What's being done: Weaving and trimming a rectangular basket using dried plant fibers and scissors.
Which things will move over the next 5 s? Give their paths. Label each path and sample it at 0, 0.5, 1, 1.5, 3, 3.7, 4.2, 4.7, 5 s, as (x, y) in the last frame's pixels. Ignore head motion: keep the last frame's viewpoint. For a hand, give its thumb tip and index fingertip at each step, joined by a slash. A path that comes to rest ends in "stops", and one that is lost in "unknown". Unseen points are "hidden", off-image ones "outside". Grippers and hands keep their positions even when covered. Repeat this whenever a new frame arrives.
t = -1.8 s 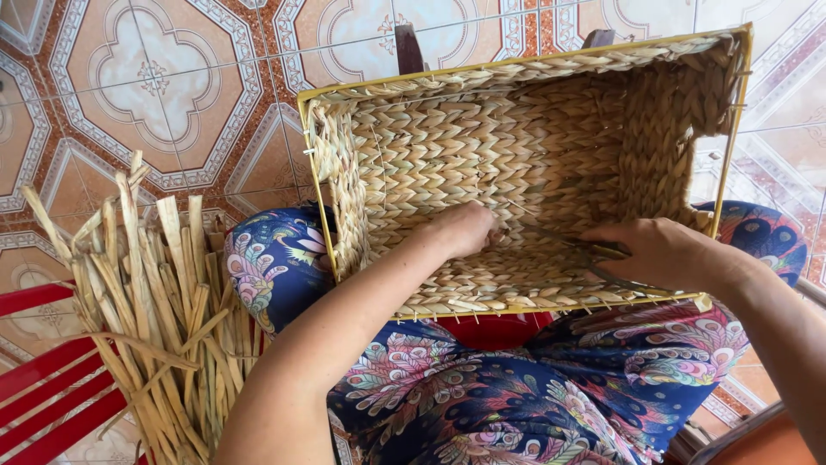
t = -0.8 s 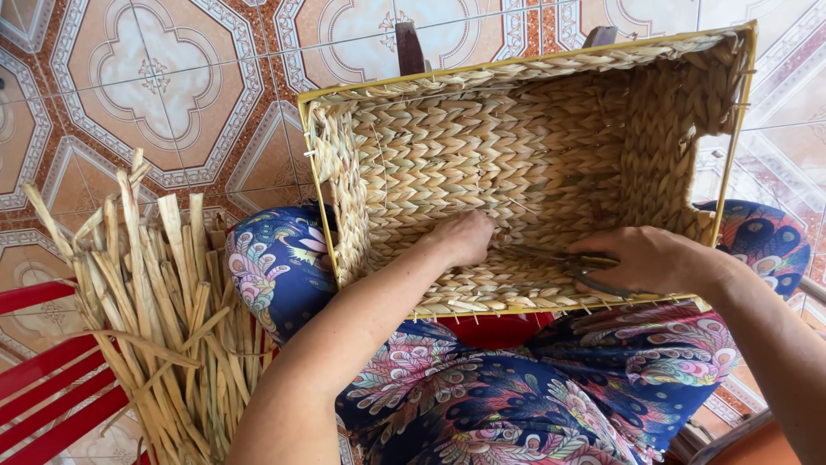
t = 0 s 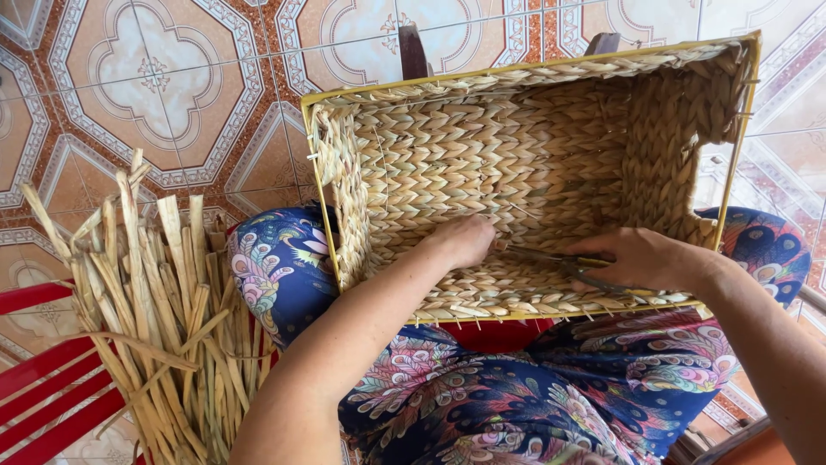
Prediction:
large metal scissors: (570, 262) (573, 266) (559, 261) (556, 259) (587, 273) (561, 292) (600, 344) (620, 367) (647, 335)
left hand: (474, 244)/(476, 249) (469, 250)/(472, 253) (463, 247)/(463, 245) (473, 259)/(467, 247) (469, 248)/(465, 251) (464, 246)/(463, 246) (481, 317)/(471, 307) (476, 267)/(474, 269) (513, 312)/(511, 306)
right hand: (574, 283)/(564, 250) (579, 285)/(562, 251) (563, 277)/(540, 245) (552, 283)/(534, 251) (596, 293)/(565, 251) (572, 308)/(546, 270) (622, 392)/(595, 322) (625, 402)/(605, 331) (642, 372)/(638, 314)

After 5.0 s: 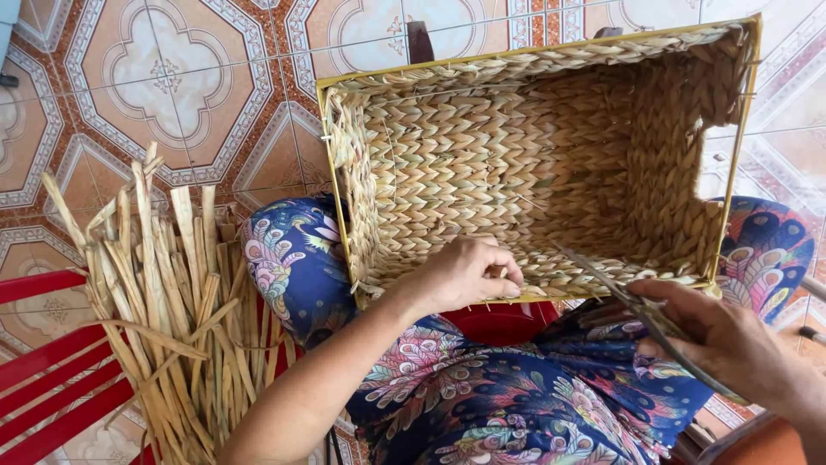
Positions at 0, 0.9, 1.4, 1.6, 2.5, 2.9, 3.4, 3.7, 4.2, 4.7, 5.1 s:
large metal scissors: (645, 314) (629, 320) (615, 316) (644, 273) (521, 280) (505, 267) (485, 266) (483, 268) (481, 264) (517, 242) (497, 254)
left hand: (512, 290)/(511, 285) (527, 265)/(525, 263) (509, 250)/(514, 248) (448, 219)/(460, 215) (404, 239)/(413, 226) (404, 247)/(408, 252) (401, 245)/(411, 248) (401, 246)/(411, 248) (402, 246)/(413, 245) (431, 243)/(422, 237) (421, 241)/(422, 239)
right hand: (641, 349)/(636, 294) (647, 357)/(626, 295) (626, 353)/(611, 293) (648, 331)/(641, 271) (532, 297)/(503, 262) (511, 295)/(489, 248) (493, 298)/(475, 257) (488, 296)/(470, 257) (492, 293)/(463, 250) (531, 260)/(504, 224) (502, 279)/(484, 241)

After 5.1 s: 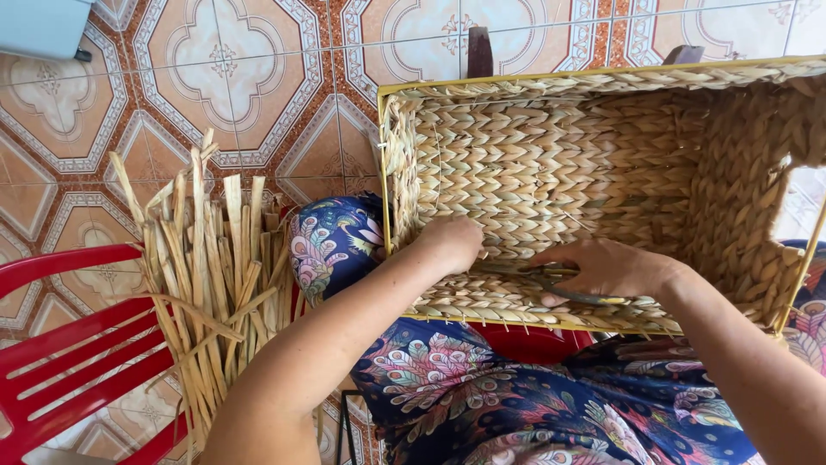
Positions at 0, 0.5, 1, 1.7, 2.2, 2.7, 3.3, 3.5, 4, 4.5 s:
large metal scissors: (539, 275) (559, 274) (558, 272) (553, 264) (577, 275) (606, 277) (591, 274) (608, 289) (553, 317) (550, 314)
left hand: (460, 251)/(461, 248) (463, 247)/(458, 246) (475, 225)/(472, 232) (490, 240)/(489, 242) (493, 221)/(494, 223) (499, 254)/(496, 255) (509, 224)/(512, 210) (488, 222)/(490, 214) (452, 281)/(445, 278) (462, 242)/(462, 244)
right hand: (543, 303)/(527, 260) (559, 303)/(545, 262) (561, 290)/(545, 259) (552, 295)/(545, 255) (572, 291)/(558, 254) (603, 305)/(591, 260) (598, 292)/(576, 254) (617, 318)/(586, 286) (560, 351)/(527, 294) (562, 341)/(528, 297)

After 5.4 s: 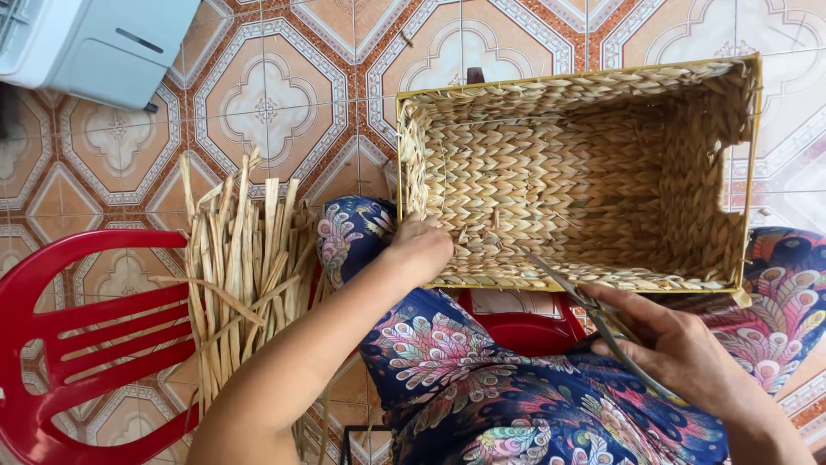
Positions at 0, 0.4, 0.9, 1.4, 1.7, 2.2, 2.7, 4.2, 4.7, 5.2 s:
rectangular woven fiber basket: (573, 181) (582, 186) (586, 184) (587, 184) (587, 182) (585, 181) (586, 180) (583, 189) (553, 176) (531, 195)
large metal scissors: (596, 314) (560, 290) (499, 266) (493, 262) (492, 264) (528, 261) (502, 265) hidden (713, 216) (671, 201)
left hand: (436, 251)/(438, 254) (436, 243)/(436, 245) (440, 238)/(442, 236) (437, 242)/(440, 235) (436, 244)/(441, 235) (441, 241)/(440, 244) (443, 243)/(441, 248) (428, 178)/(416, 117) (422, 168)/(409, 121) (623, 140)/(623, 131)
right hand: (596, 344)/(594, 287) (564, 316)/(546, 269) (497, 282)/(481, 252) (471, 270)/(475, 263) (468, 272)/(471, 263) (528, 284)/(515, 251) (502, 282)/(481, 250) unknown

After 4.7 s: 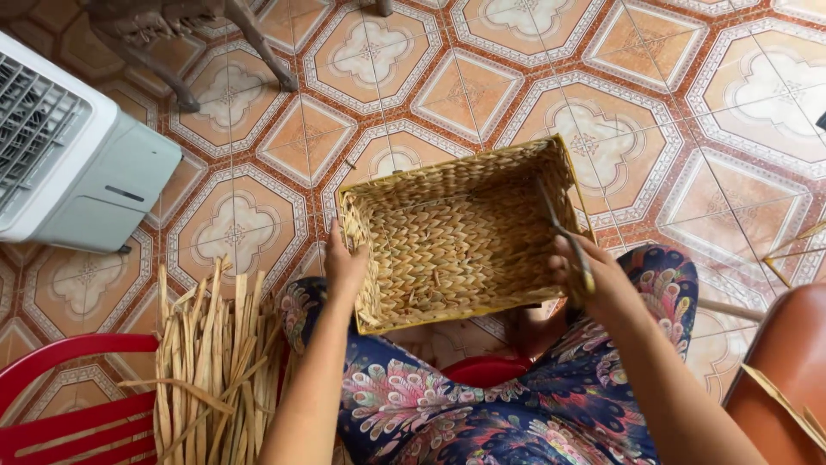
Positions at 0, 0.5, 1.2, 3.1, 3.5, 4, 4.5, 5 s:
rectangular woven fiber basket: (462, 236) (464, 261) (468, 286) (481, 241) (453, 216) (341, 153) (337, 192) (371, 181)
left hand: (364, 248)/(348, 216) (515, 209)/(515, 203) (534, 204)/(520, 209) (362, 254)/(359, 237) (342, 244)/(330, 213) (209, 219)/(251, 198) (184, 220)/(228, 198) (182, 200)/(225, 168)
right hand: (568, 243)/(556, 237) (549, 220)/(544, 232) (545, 217)/(541, 227) (774, 283)/(767, 261) (582, 121)/(568, 140) (472, 87)/(445, 109) (443, 121)/(436, 135) (538, 100)/(492, 118)

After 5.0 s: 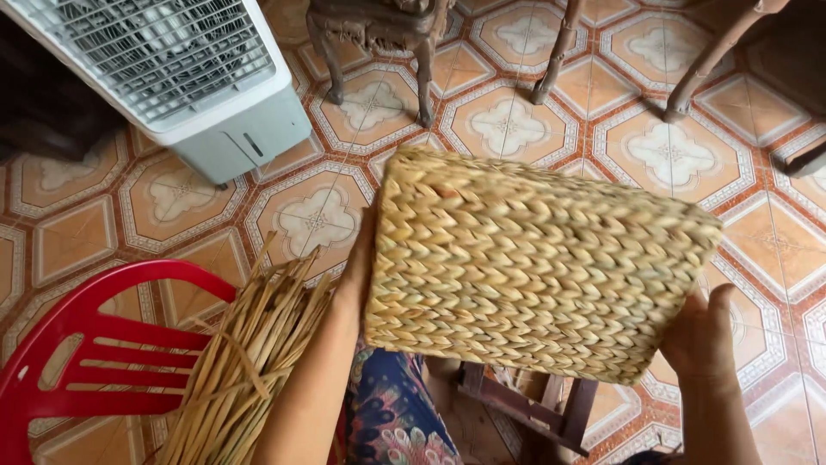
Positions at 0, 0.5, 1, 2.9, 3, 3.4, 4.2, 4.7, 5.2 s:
rectangular woven fiber basket: (529, 265) (607, 358) (601, 410) (646, 383) (648, 384) (646, 387) (651, 380) stops
large metal scissors: hidden hidden hidden hidden hidden hidden outside outside (592, 462)
left hand: (371, 199)/(407, 185) (483, 249)/(497, 218) (464, 294)/(499, 299) (518, 399)/(519, 401) (520, 399)/(520, 400) (502, 404)/(505, 406) stops
right hand: (734, 282)/(655, 262) (796, 425)/(743, 380) (788, 457)/(746, 427) unknown

